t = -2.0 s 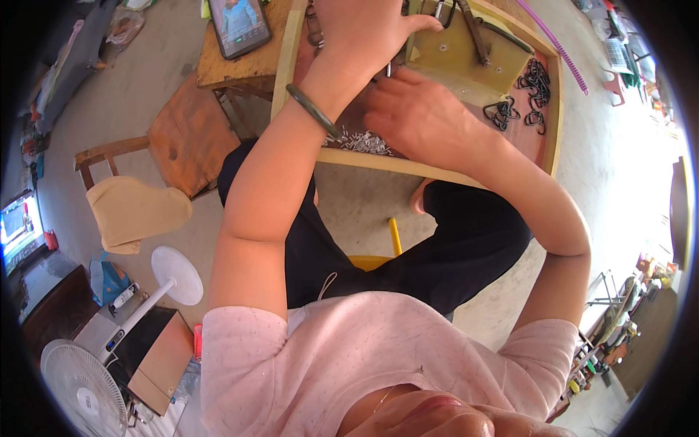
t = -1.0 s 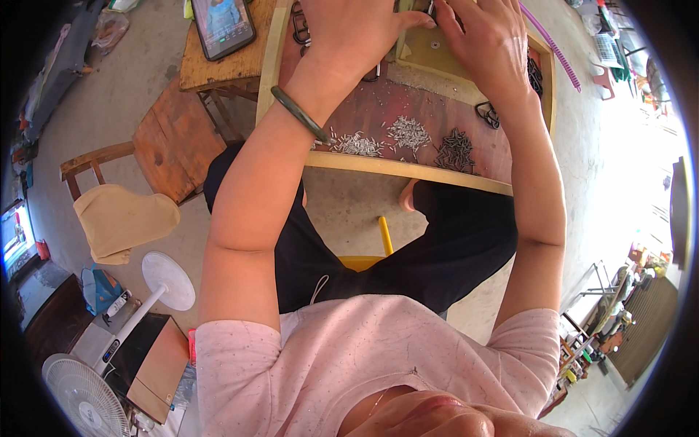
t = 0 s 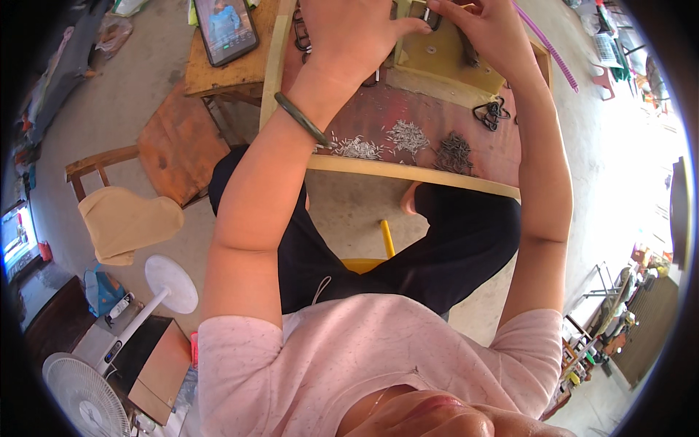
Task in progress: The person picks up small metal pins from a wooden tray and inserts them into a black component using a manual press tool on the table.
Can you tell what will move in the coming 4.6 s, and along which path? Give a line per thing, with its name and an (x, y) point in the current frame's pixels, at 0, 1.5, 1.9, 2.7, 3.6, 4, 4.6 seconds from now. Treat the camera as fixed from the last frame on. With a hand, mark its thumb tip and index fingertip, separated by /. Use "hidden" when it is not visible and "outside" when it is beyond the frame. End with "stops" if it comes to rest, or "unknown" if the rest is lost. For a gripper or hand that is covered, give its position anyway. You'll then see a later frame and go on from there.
small dark spring pin: hidden hidden hidden hidden hidden (462, 122) (460, 100)
left hand: (418, 18)/outside (416, 27)/(407, 4) outside (374, 94)/(372, 84) (441, 90)/(442, 82) (445, 107)/(443, 96) (456, 106)/(453, 97)
right hand: (438, 5)/outside (453, 27)/(444, 17) (357, 116)/(354, 108) (404, 112)/(407, 104) (455, 139)/(452, 135) (467, 122)/(462, 110) (466, 99)/(462, 90)

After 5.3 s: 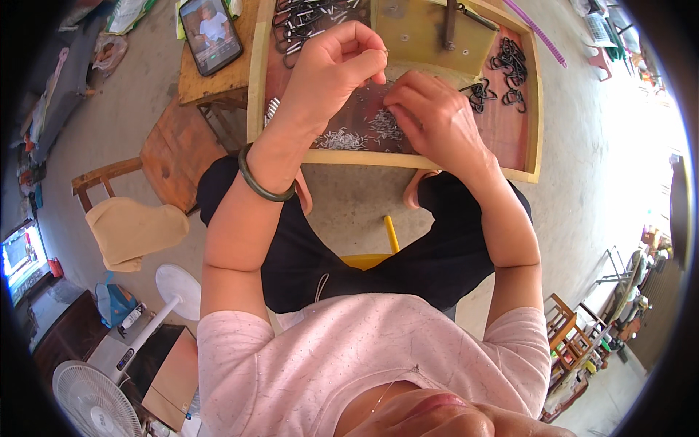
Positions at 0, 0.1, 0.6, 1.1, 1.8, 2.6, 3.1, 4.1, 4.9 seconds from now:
small dark spring pin: (387, 52) (382, 54) (383, 58) (409, 68) (406, 62) (409, 79) (404, 73) (397, 68) hidden
left hand: (383, 54)/(384, 53) (378, 55)/(379, 55) (380, 63)/(381, 59) (402, 72)/(401, 68) (402, 66)/(404, 61) (397, 83)/(401, 74) (386, 77)/(392, 71) (393, 73)/(392, 60) (352, 19)/(342, 7)
right hand: (398, 104)/(399, 99) (393, 113)/(393, 110) (381, 113)/(383, 110) (422, 61)/(411, 65) (417, 53)/(407, 56) (413, 75)/(405, 80) (411, 74)/(402, 77) (409, 67)/(407, 55) outside

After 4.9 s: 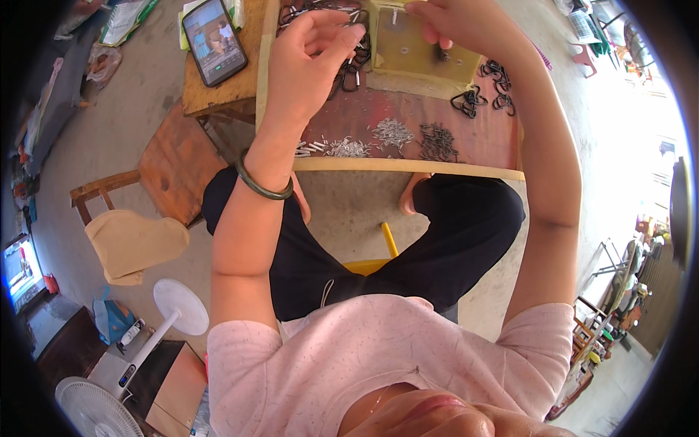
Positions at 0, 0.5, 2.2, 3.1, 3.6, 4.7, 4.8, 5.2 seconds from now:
black carabiner with silver gate: hidden (464, 104) (402, 14) (394, 19) (401, 27) stops
left hand: (358, 32)/(347, 20) (384, 39)/(375, 32) (396, 20)/(368, 23) (382, 44)/(358, 30) (393, 22)/outside (379, 22)/outside (380, 22)/outside (384, 19)/outside
right hand: (425, 13)/(420, 4) (479, 102)/(467, 92) (407, 28)/outside (412, 12)/outside (414, 13)/outside (420, 44)/(417, 14) (387, 113)/(378, 98) (371, 141)/(366, 131)

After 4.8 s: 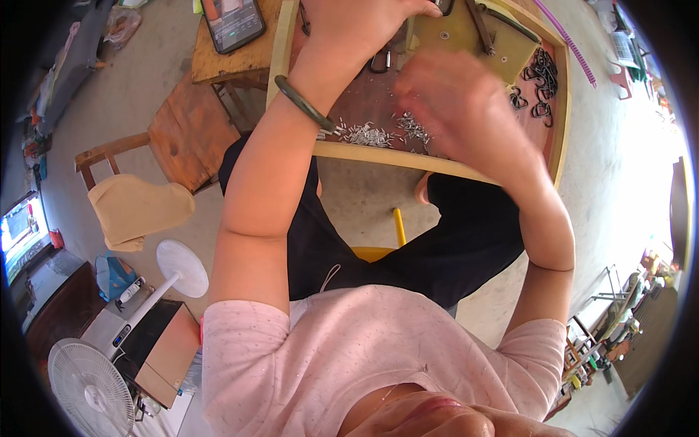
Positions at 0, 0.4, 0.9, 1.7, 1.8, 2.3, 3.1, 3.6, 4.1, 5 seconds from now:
right hand: (418, 103)/(410, 85) (396, 130)/(391, 119) (392, 136)/(386, 122) outside outside outside outside outside outside (475, 1)/outside

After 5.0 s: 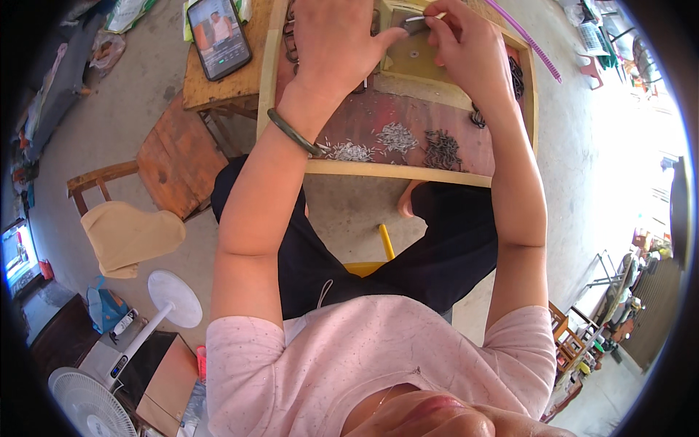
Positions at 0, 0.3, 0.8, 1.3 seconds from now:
left hand: (393, 27)/outside outside outside/(311, 1) (377, 77)/(373, 71)
right hand: (438, 18)/(434, 12) (378, 16)/(371, 11) (340, 140)/(337, 131) (400, 113)/(395, 104)

